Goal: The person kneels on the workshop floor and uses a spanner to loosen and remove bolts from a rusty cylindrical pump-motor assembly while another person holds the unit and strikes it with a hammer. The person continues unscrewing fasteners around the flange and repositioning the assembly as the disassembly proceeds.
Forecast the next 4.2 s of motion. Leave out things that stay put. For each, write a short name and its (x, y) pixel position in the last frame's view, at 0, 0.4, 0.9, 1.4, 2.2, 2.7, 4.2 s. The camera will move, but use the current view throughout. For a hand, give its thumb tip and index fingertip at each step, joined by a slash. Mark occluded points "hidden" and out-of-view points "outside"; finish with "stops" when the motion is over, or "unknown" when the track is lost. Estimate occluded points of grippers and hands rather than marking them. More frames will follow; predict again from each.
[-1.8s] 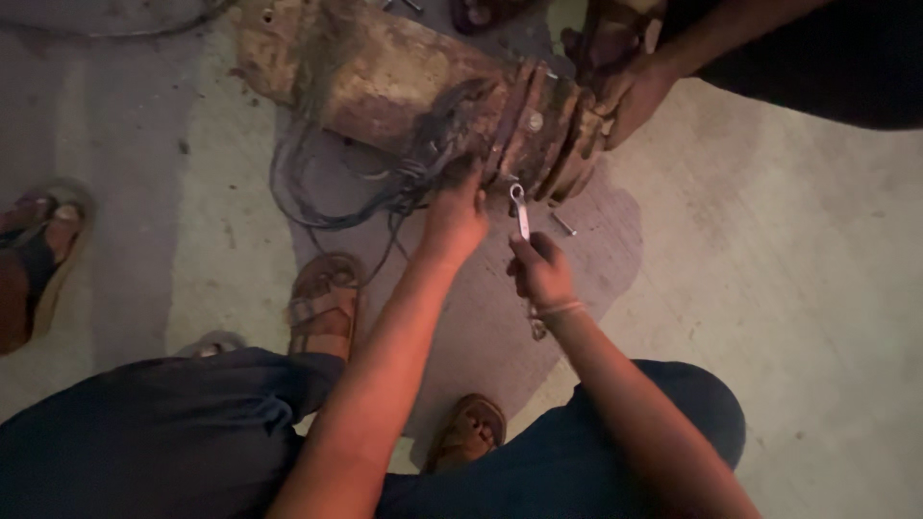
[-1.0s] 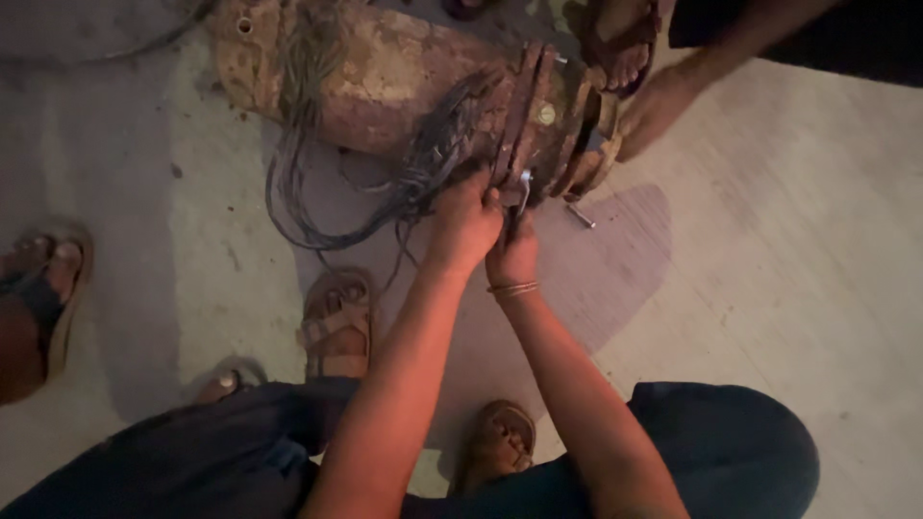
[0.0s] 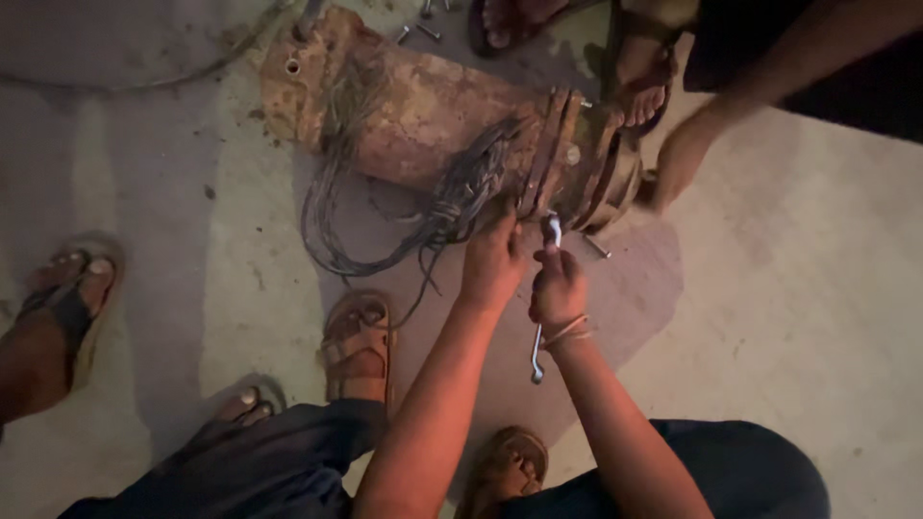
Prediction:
silver ring spanner: (545, 298) (548, 268) (539, 250) (540, 259) (565, 254) (547, 259) (539, 268)
right hand: (554, 245)/(538, 253) (549, 247)/(537, 243) (534, 235)/(529, 222) (522, 271)/(520, 264) (557, 258)/(542, 273) (524, 263)/(529, 265) (511, 301)/(510, 303)

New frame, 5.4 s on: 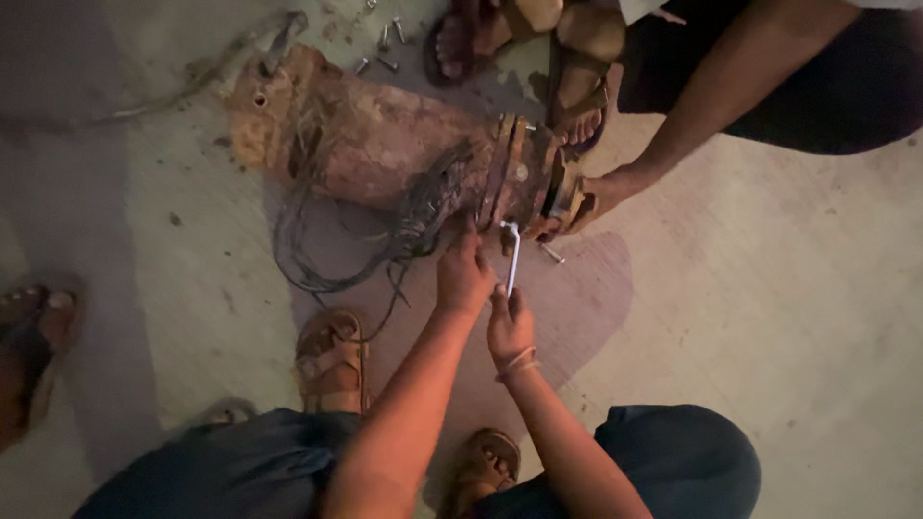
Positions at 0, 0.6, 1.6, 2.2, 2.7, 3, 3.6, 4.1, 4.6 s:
silver ring spanner: (512, 275) (498, 272) (485, 260) (481, 267) (479, 259) (482, 256) (564, 154) (543, 133) (566, 118)
dark open-ended spanner: hidden hidden hidden hidden hidden hidden (271, 50) (267, 38) (272, 30)
left hand: (482, 241)/(473, 205) (476, 245)/(468, 211) (474, 244)/(463, 204) (480, 237)/(466, 204) (472, 233)/(463, 194) (469, 235)/(455, 195) (308, 60)/(291, 53) (341, 107)/(315, 81) (358, 108)/(335, 73)
right hand: (501, 287)/(494, 292) (471, 278)/(488, 270) (466, 258)/(460, 258) (476, 271)/(462, 272) (471, 269)/(466, 278) (475, 254)/(472, 255) (545, 151)/(563, 112) (518, 128)/(537, 129) (548, 114)/(560, 111)

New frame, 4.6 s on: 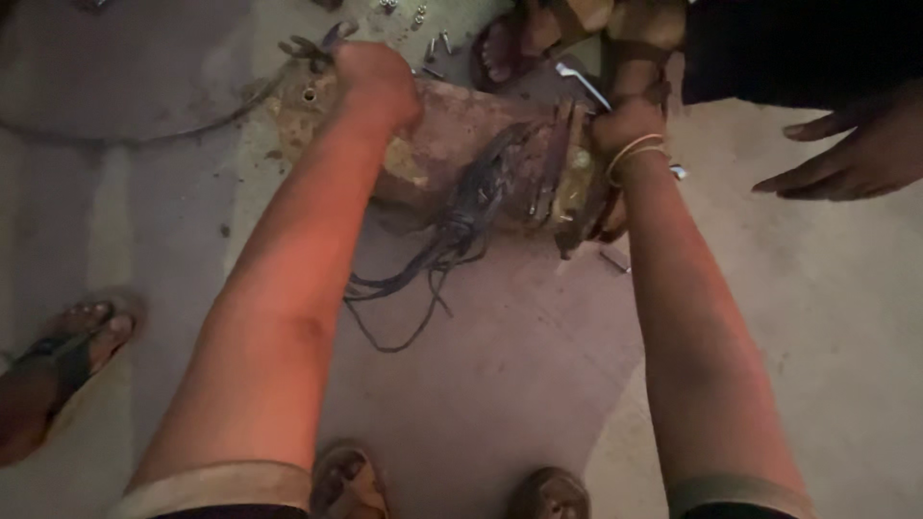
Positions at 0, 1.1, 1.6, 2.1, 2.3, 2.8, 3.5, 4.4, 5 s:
rusty cylindrical pump motor: (461, 156) (440, 219) (435, 273) (445, 273) (449, 280) (444, 276) (441, 280) (436, 272) (431, 268)
silver ring spanner: (620, 120) (611, 257) (601, 325) (584, 304) (584, 306) (578, 268) (587, 268) (751, 248) (725, 274)
dark open-ended spanner: (329, 46) hidden (283, 327) (408, 214) (433, 215) (442, 225) (444, 229) (411, 239) (403, 232)
left hand: (408, 118)/(386, 87) (371, 261)/(354, 231) (328, 330)/(326, 327) (440, 223)/(436, 213) (488, 222)/(478, 207) (490, 230)/(478, 218) (493, 234)/(482, 218) (463, 233)/(444, 221) (451, 227)/(435, 218)
right hand: (601, 116)/(613, 115) (599, 249)/(609, 216) (564, 325)/(576, 271) (562, 319)/(563, 298) (565, 320)/(562, 296) (547, 262)/(548, 238) (558, 249)/(570, 234) (737, 223)/(722, 237) (691, 243)/(693, 284)

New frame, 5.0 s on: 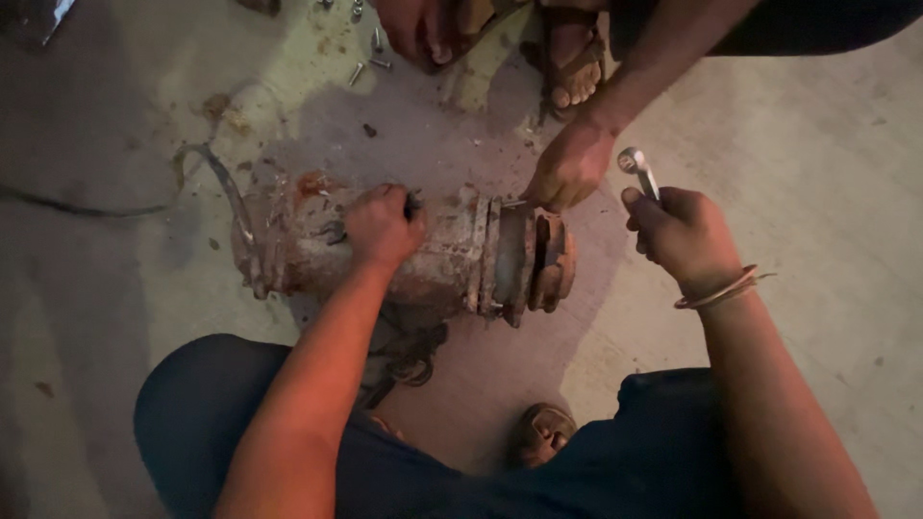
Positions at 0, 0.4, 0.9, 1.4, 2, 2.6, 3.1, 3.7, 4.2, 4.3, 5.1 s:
silver ring spanner: (660, 216) (627, 225) (544, 69) (648, 283) (620, 295) (618, 274) (577, 265) (574, 259) (554, 283) (558, 319) (488, 381)
dark open-ended spanner: (375, 219) (374, 219) (385, 216) (389, 218) (387, 218) (385, 215) (411, 217) (486, 229) (444, 207) (448, 211) (462, 274)
left hand: (419, 208)/(403, 202) (421, 207)/(404, 200) (435, 207)/(414, 199) (440, 207)/(419, 197) (435, 212)/(415, 199) (430, 210)/(414, 196) (436, 218)/(427, 202) (513, 221)/(506, 216) (462, 202)/(461, 201) (454, 210)/(457, 209) (475, 270)/(479, 271)
right hand: (629, 193)/(636, 229) (589, 211)/(596, 238) (521, 166)/(525, 159) (604, 288)/(581, 273) (589, 303)/(564, 299) (582, 272)/(571, 261) (549, 261)/(550, 243) (547, 250)/(557, 237) (547, 289)/(552, 279) (544, 322)/(548, 315) (513, 199)/(512, 177)

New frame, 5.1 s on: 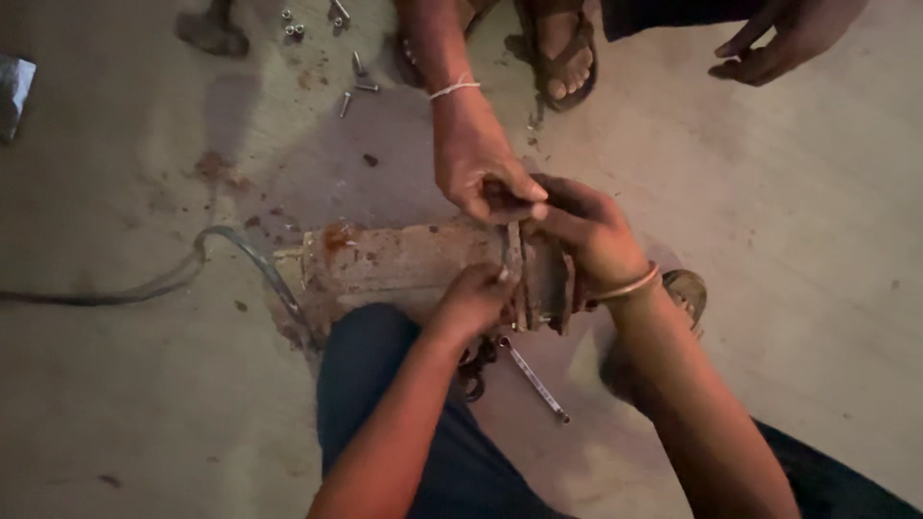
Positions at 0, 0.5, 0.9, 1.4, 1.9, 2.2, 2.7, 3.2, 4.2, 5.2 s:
dark open-ended spanner: (493, 285) (491, 239) (495, 239) (500, 239) (499, 238) (499, 236) (502, 236) stops
small steel fastener: (531, 211) (550, 214) (543, 224) (538, 226) (538, 224) (539, 224) hidden hidden hidden hidden
left hand: (506, 280)/(509, 278) (510, 229)/(496, 223) (520, 235)/(505, 229) (521, 235)/(506, 227) (518, 235)/(507, 226) (518, 229)/(509, 227) (513, 239)/(506, 230) (514, 234)/(509, 227) (516, 240)/(507, 229) (516, 231)/(511, 234)
right hand: (544, 215)/(536, 190) (566, 221)/(557, 200) (553, 228)/(540, 215) (551, 230)/(540, 218) (556, 215)/(546, 209) (555, 219)/(549, 208) (545, 222)/(546, 209) (548, 213)/(549, 201) (549, 210)/(547, 210) (551, 200)/(557, 185)

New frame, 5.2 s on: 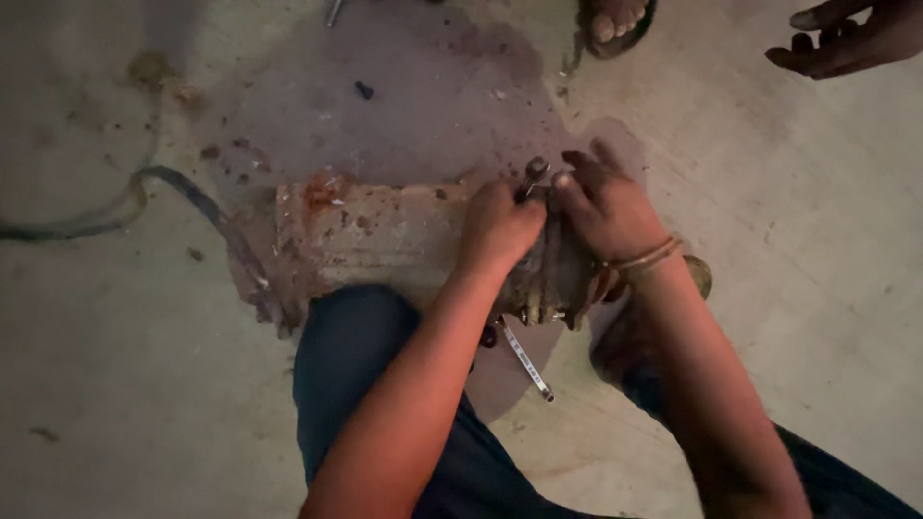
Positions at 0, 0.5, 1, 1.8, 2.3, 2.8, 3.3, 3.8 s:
silver ring spanner: (525, 359) (525, 359) (525, 359) (525, 359) (525, 359) (526, 358) (588, 435) (786, 420)
dark open-ended spanner: (519, 198) (501, 211) (501, 236) (573, 161) (558, 109) (556, 143) (552, 132) (555, 122)
left hand: (531, 199)/(522, 201) (515, 208)/(507, 198) (522, 224)/(511, 222) (534, 175)/(532, 164) (540, 179)/(539, 158) (540, 184)/(538, 171) (539, 183)/(531, 170) (542, 173)/(533, 161)
right hand: (579, 169)/(585, 150) (579, 238)/(586, 222) (488, 308)/(505, 271) (568, 158)/(584, 168) (544, 107)/(560, 107) (521, 359)/(535, 340) (574, 419)/(566, 362) (719, 354)/(714, 351)

